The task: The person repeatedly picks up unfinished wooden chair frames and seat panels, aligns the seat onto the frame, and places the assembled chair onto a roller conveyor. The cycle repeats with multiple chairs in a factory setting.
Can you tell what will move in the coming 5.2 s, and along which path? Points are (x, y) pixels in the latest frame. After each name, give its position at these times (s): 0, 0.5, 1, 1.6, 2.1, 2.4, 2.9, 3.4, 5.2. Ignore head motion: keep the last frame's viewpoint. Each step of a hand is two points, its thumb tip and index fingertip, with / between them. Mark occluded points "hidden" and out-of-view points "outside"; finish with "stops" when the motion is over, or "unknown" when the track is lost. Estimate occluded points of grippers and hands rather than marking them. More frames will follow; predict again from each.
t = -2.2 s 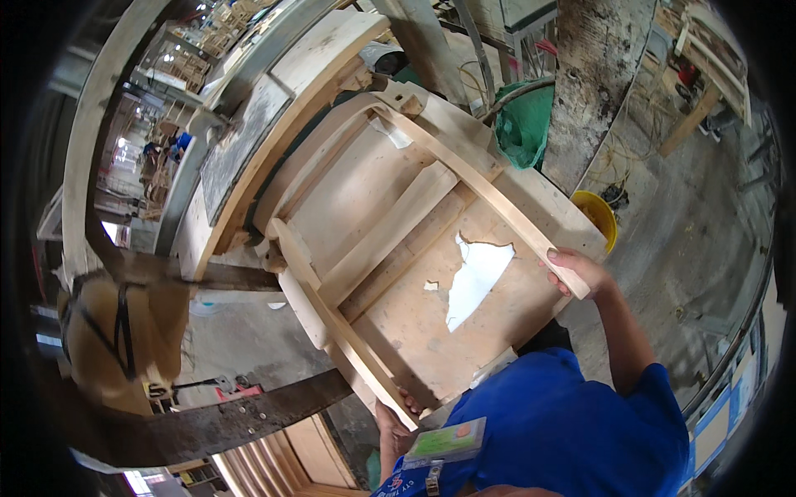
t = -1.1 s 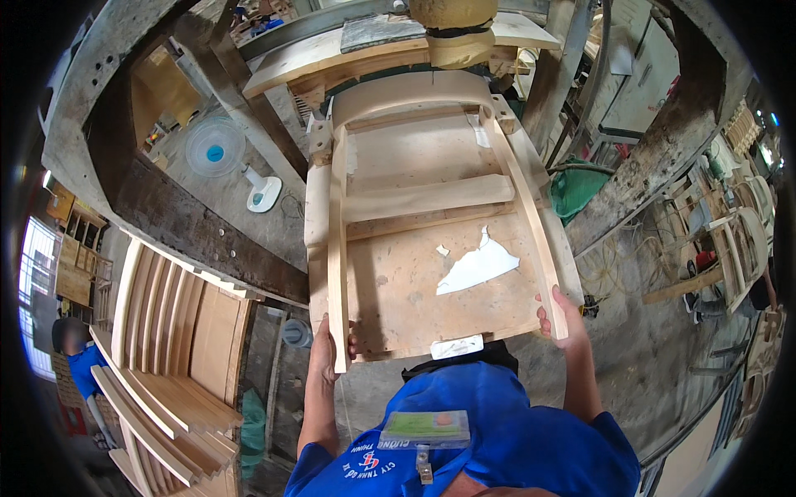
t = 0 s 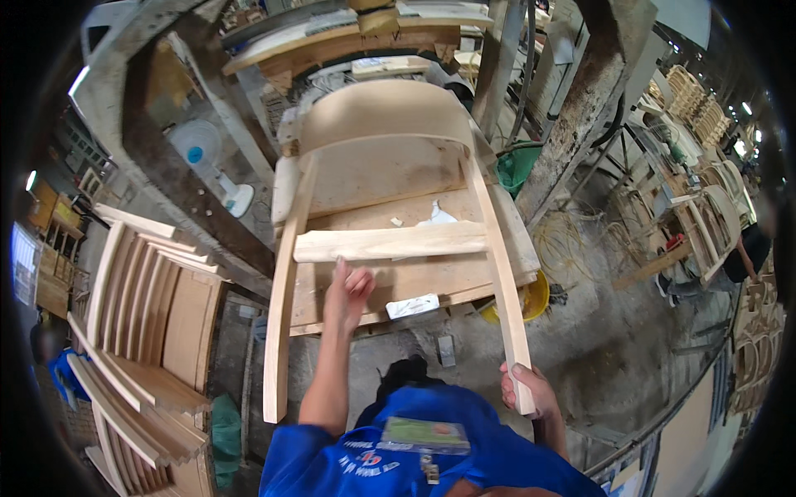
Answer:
assembled wooden chair back with curved backrest: (391, 242) (470, 353) (511, 408) (528, 430) (558, 442) (580, 437) (660, 419) (720, 419) (699, 426)
left hand: (339, 261)/(354, 263) (379, 310)/(399, 302) (417, 362)/(444, 348) (485, 391)/(497, 370) (523, 403)/(540, 398) (564, 407)/(576, 403) (676, 378)/(677, 388) (728, 368)/(740, 347) (687, 390)/(684, 378)
right hand: (517, 367)/(505, 369) (522, 486)/(532, 465) (527, 461)/(547, 444) (535, 448)/(553, 435) (553, 464)/(559, 454) (562, 465)/(569, 457) (616, 478)/(622, 477) (653, 475)/(653, 475) (665, 465)/(666, 474)

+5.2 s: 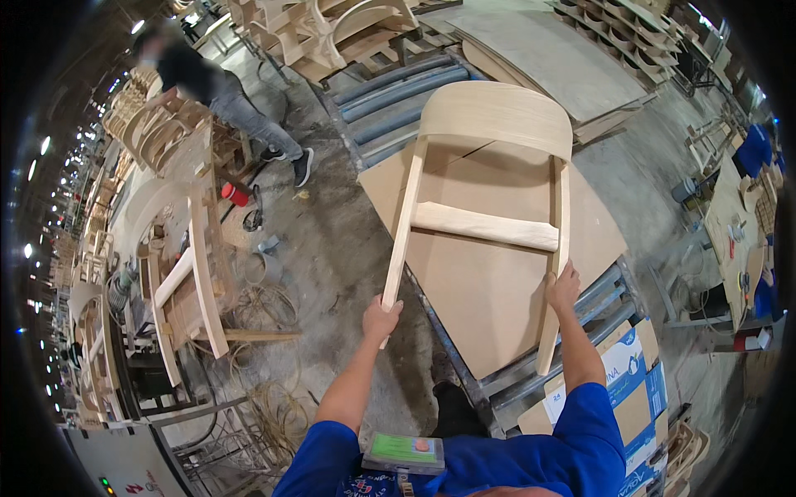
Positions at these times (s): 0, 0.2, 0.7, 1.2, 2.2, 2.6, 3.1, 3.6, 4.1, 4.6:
left hand: (404, 299)/(382, 297) (392, 338)/(367, 326) (375, 493)/(380, 492) outside outside unknown
right hand: (552, 274)/(573, 256) (555, 282)/(577, 264) (417, 448)/(411, 438) (422, 459)/(424, 453) outside unknown

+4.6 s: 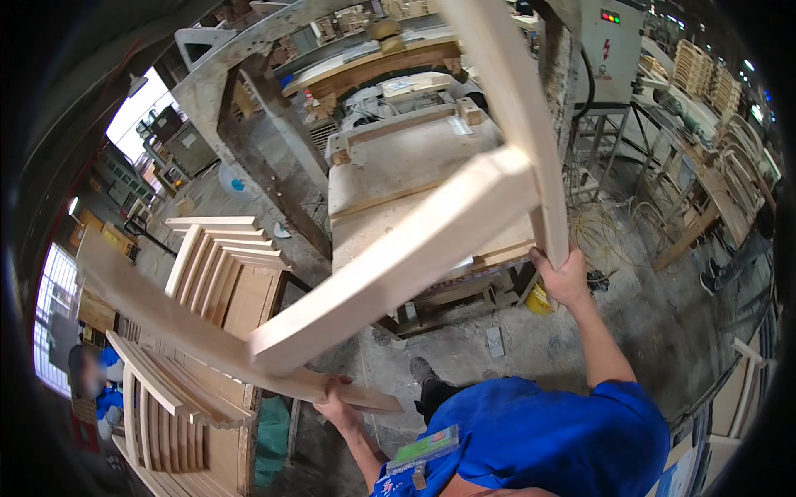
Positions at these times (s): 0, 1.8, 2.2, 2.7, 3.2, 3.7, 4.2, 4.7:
H-shaped wooden chair frame: (398, 261) (488, 235) (450, 248) stops
curved wooden backrest panel: hidden outside hidden hidden (700, 290) (460, 146) (418, 145) (423, 154)
left hand: (334, 378)/(329, 375) (451, 247)/(444, 235) (569, 358)/(576, 349) (610, 390)/(627, 366) (599, 282)/(597, 243) (393, 198)/(382, 176) (346, 168)/(338, 164) (349, 175)/(341, 166)
right hand: (535, 258)/(541, 245) (568, 401)/(583, 402) outside unknown

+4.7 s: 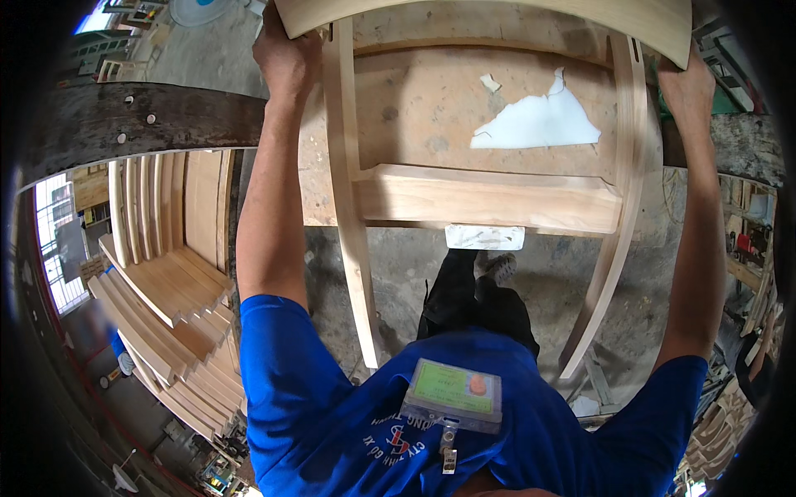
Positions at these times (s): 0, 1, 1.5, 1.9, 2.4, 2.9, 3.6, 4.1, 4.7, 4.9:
H-shaped wooden chair frame: (488, 200) (488, 200) (488, 200) (488, 200) (488, 200) (488, 200) (503, 168) (521, 77) outside outside
curved wooden backrest panel: (498, 4) outside (635, 28) (639, 7) outside outside outside hidden hidden hidden
left hand: (302, 13)/outside (320, 10)/outside (305, 21)/(278, 10) unknown
right hand: (662, 41)/(672, 27) (667, 57)/(680, 51) (652, 43)/(661, 38) (654, 41)/(658, 40) (657, 49)/(659, 33) unknown

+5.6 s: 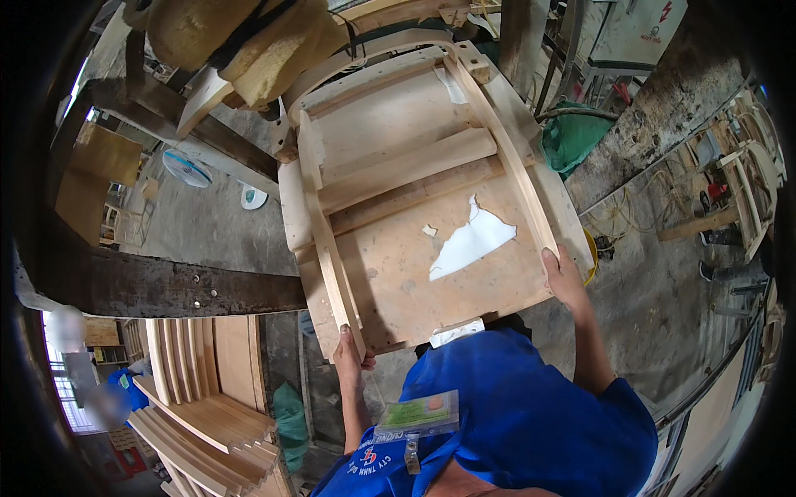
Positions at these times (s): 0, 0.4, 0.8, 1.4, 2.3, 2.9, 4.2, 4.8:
left hand: (342, 328)/(364, 340) (342, 328)/(364, 341) (339, 328)/(360, 340) (341, 328)/(362, 341) (341, 317)/(362, 325) (338, 319)/(361, 328) (340, 312)/(365, 322) (340, 312)/(365, 322)

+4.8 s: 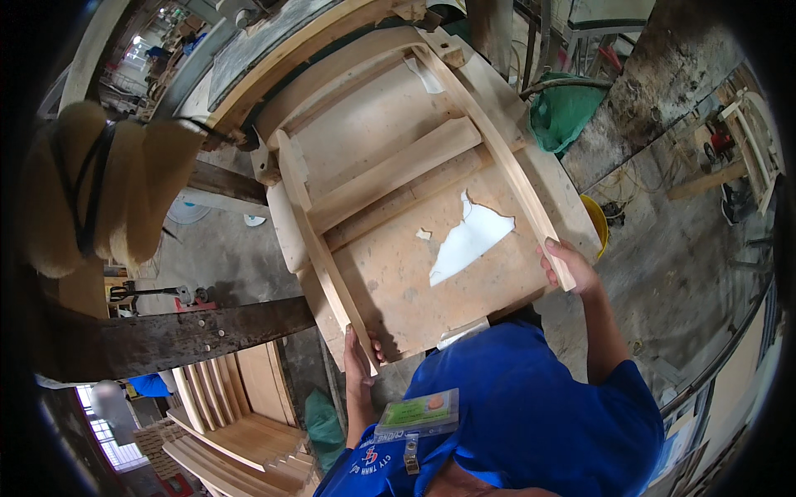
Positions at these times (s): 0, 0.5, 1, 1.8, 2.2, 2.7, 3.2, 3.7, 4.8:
H-shaped wooden chair frame: (394, 174) (395, 172) (394, 173) (394, 173) (392, 173) (389, 182) (397, 205) (413, 228) (439, 243)
curved wooden backrest panel: (333, 72) (341, 71) (328, 74) (335, 74) (330, 77) (322, 81) (323, 81) (332, 89) (357, 107)
left hand: (347, 328)/(373, 333) (329, 330)/(371, 329) (348, 333)/(365, 336) (347, 333)/(366, 338) (348, 326)/(369, 331) (340, 336)/(363, 333) (332, 369)/(360, 366) (355, 394)/(384, 394) (342, 245)/(338, 255)
right hand: (550, 241)/(542, 253) (557, 239)/(542, 253) (554, 237)/(545, 253) (557, 236)/(545, 253) (556, 231)/(542, 246) (560, 234)/(545, 249) (589, 264)/(565, 282) (593, 304)/(576, 309) (549, 284)/(560, 276)

